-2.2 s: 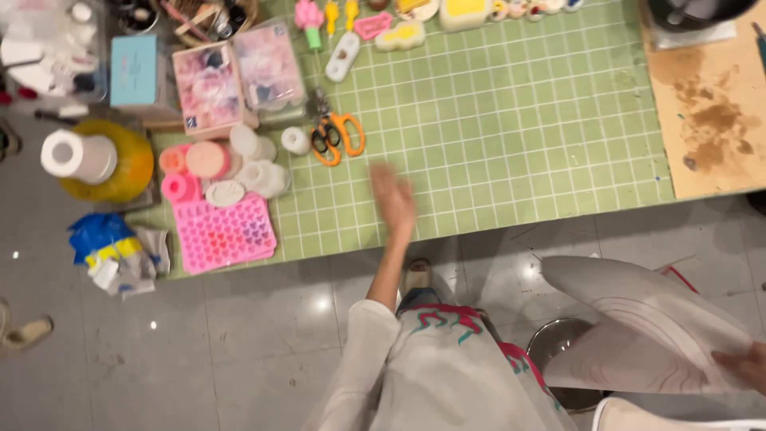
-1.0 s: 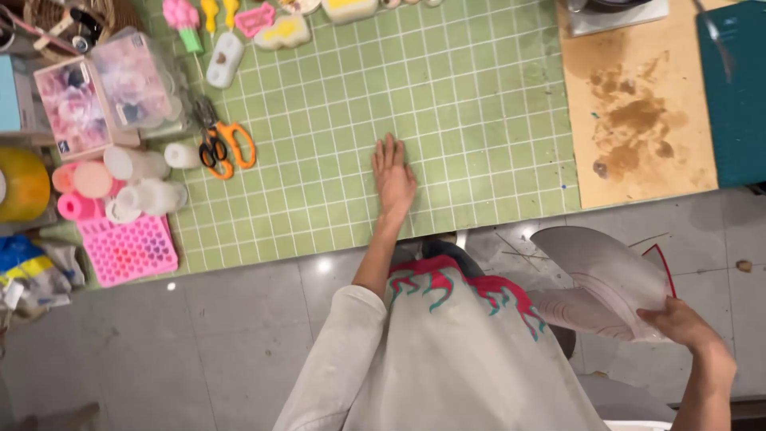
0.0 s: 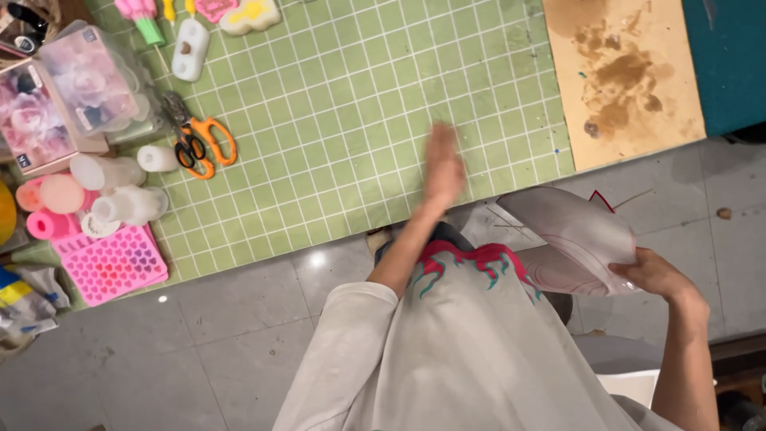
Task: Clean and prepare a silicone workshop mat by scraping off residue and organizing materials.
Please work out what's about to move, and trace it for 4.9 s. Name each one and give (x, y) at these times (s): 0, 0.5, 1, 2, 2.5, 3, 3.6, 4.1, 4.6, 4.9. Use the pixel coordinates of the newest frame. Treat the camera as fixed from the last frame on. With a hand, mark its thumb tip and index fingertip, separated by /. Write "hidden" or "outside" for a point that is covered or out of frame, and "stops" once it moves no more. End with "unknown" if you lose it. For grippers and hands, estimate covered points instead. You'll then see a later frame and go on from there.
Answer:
white silicone mat with red circles: (569, 243) (604, 269) (589, 259) (324, 269) (351, 266) (366, 250) (401, 128) (408, 116) (408, 108) (408, 107)
left hand: (458, 166)/(458, 138) (483, 210)/(494, 173) (526, 234)/(567, 216) (47, 371)/(50, 367) (20, 380)/(10, 372) (72, 235)/(79, 232) (213, 84)/(218, 97) (226, 59)/(219, 63) (237, 38)/(217, 15) (265, 70)/(260, 67)
right hand: (614, 267)/(614, 255) (635, 286)/(645, 265) (640, 316)/(634, 270) (497, 231)/(500, 217) (679, 196)/(672, 191) (675, 78)/(676, 69) outside outside outside (515, 5)/outside

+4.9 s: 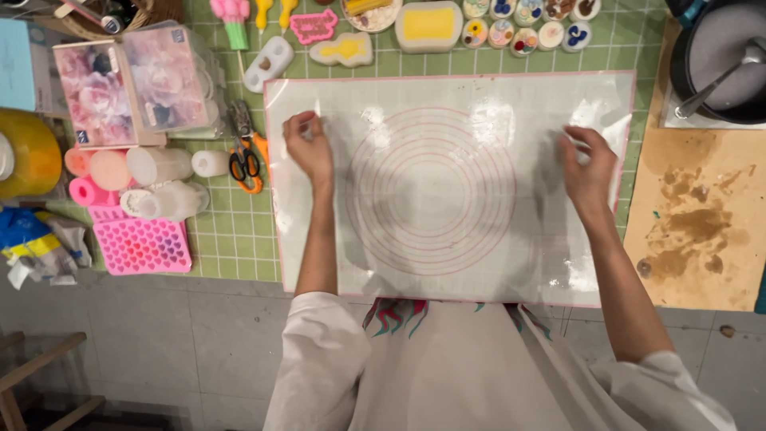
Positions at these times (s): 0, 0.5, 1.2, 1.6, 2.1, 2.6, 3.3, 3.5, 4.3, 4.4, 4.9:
thin metal scraper tool: hidden hidden hidden hidden hidden hidden (235, 261) (266, 274) (479, 284) (480, 288) (487, 285)
left hand: (314, 118)/(310, 116) (283, 104)/(270, 94) (335, 96)/(334, 85) (299, 139)/(299, 153) outside outside (218, 221)/(213, 231) (258, 239)/(255, 246) (288, 268)/(294, 262) (292, 269)/(298, 263) (309, 258)/(316, 253)
right hand: (564, 137)/(567, 127) (539, 145)/(554, 124) (501, 131)/(499, 124) (482, 129)/(483, 133) (392, 221)/(393, 213) (360, 259)/(360, 247) (243, 286)/(237, 283) (268, 294)/(260, 285) (482, 302)/(485, 303) (486, 302)/(488, 303) (493, 303)/(495, 302)

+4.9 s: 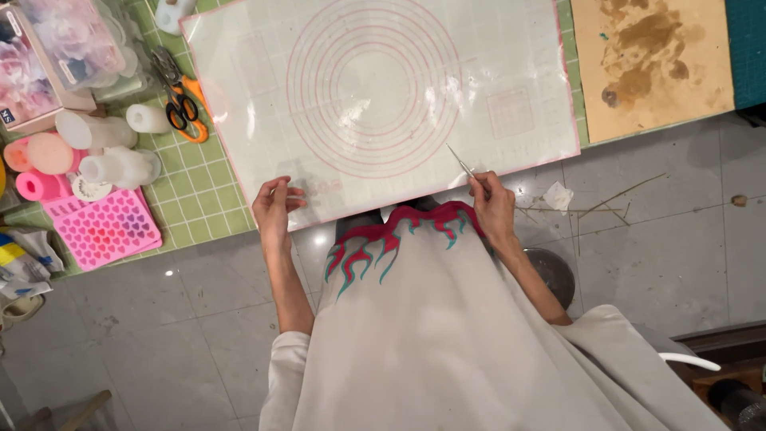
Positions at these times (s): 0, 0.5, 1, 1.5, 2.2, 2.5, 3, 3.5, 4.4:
thin metal scraper tool: (463, 165) (466, 159) (430, 168) (405, 78) (379, 40) (373, 43) (371, 38) stops
left hand: (282, 183)/(289, 179) (297, 175)/(305, 173) (390, 142)/(385, 136) (345, 122)/(351, 126) (284, 140)/(299, 144) (290, 137)/(305, 141) stops
right hand: (473, 181)/(476, 181) (476, 174)/(478, 175) (437, 172)/(440, 166) (420, 93)/(419, 85) (396, 52)/(394, 46) (389, 54)/(386, 47) (389, 47)/(387, 41) (387, 44)/(386, 39) (387, 39)/(386, 37)

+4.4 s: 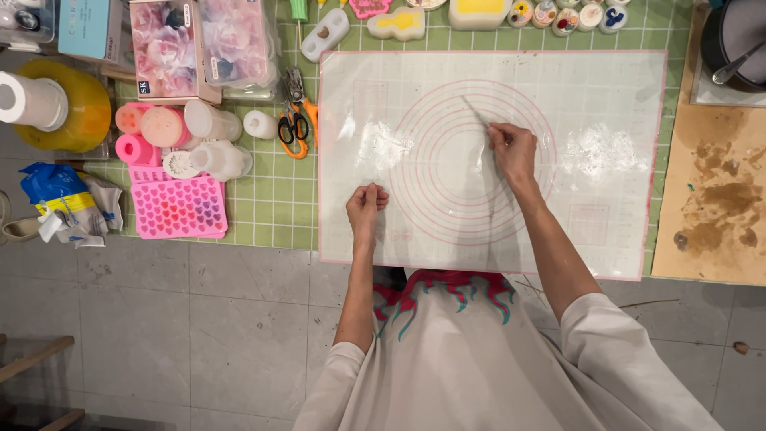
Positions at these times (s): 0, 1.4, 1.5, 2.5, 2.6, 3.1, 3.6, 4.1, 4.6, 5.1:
thin metal scraper tool: (481, 117) (472, 114) (477, 109) (467, 130) (468, 131) (445, 111) (437, 116) (442, 103) (430, 101) (457, 104)
right hand: (492, 127)/(490, 124) (486, 124)/(485, 120) (489, 121)/(488, 118) (479, 140)/(476, 136) (479, 137)/(478, 133) (455, 123)/(455, 118) (454, 122)/(454, 116) (452, 115)/(452, 111) (442, 114)/(442, 110) (463, 117)/(464, 113)

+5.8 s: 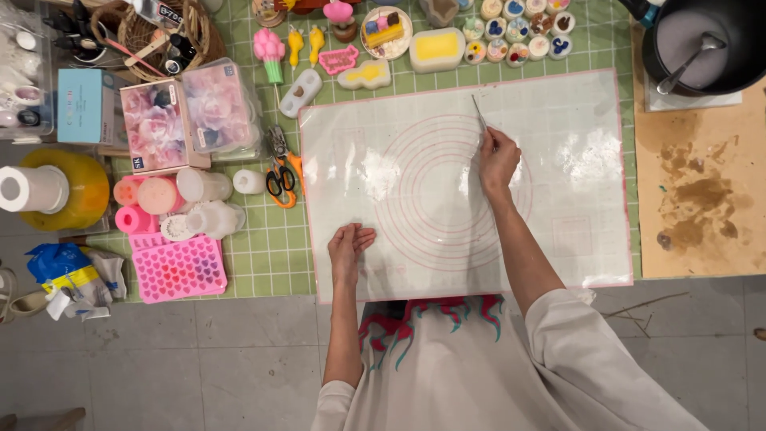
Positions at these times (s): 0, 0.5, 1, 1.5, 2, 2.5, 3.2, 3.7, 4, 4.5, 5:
thin metal scraper tool: (481, 117) (483, 118) (480, 124) (478, 121) (482, 117) (489, 115) (492, 112) (490, 114) (559, 130) (549, 165) (605, 156)
left hand: (350, 224)/(360, 227) (349, 226)/(360, 227) (347, 227)/(357, 228) (346, 227)/(356, 228) (344, 227)/(355, 228) (343, 226)/(353, 229) (340, 227)/(350, 229) (338, 227)/(348, 228) stops
right hand: (485, 134)/(485, 131) (494, 136)/(495, 132) (495, 138)/(496, 134) (490, 136)/(491, 130) (491, 132)/(492, 127) (495, 130)/(494, 126) (500, 128)/(501, 123) (500, 130)/(500, 126) (556, 146)/(556, 142) (557, 184)/(558, 178) (612, 174)/(613, 170)

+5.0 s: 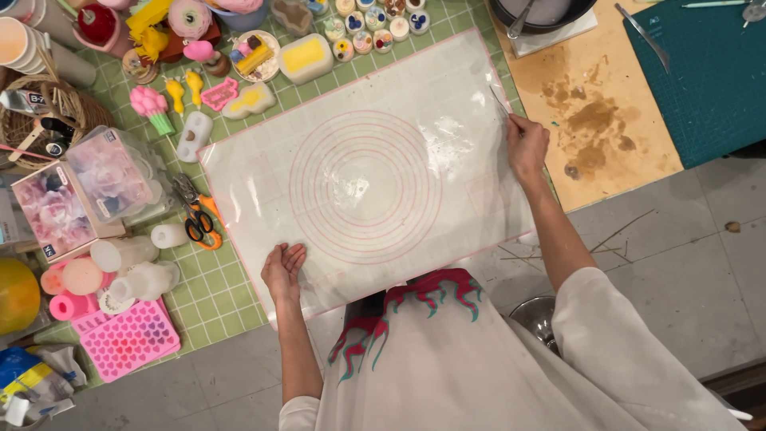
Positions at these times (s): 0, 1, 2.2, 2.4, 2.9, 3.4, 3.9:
thin metal scraper tool: (502, 105) (510, 110) (477, 195) (478, 195) (475, 200) (502, 196) (529, 197)
right hand: (512, 120)/(514, 116) (522, 122)/(522, 117) (484, 215)/(483, 205) (484, 214)/(482, 205) (483, 214)/(481, 207) (512, 215)/(512, 208) (540, 213)/(539, 207)

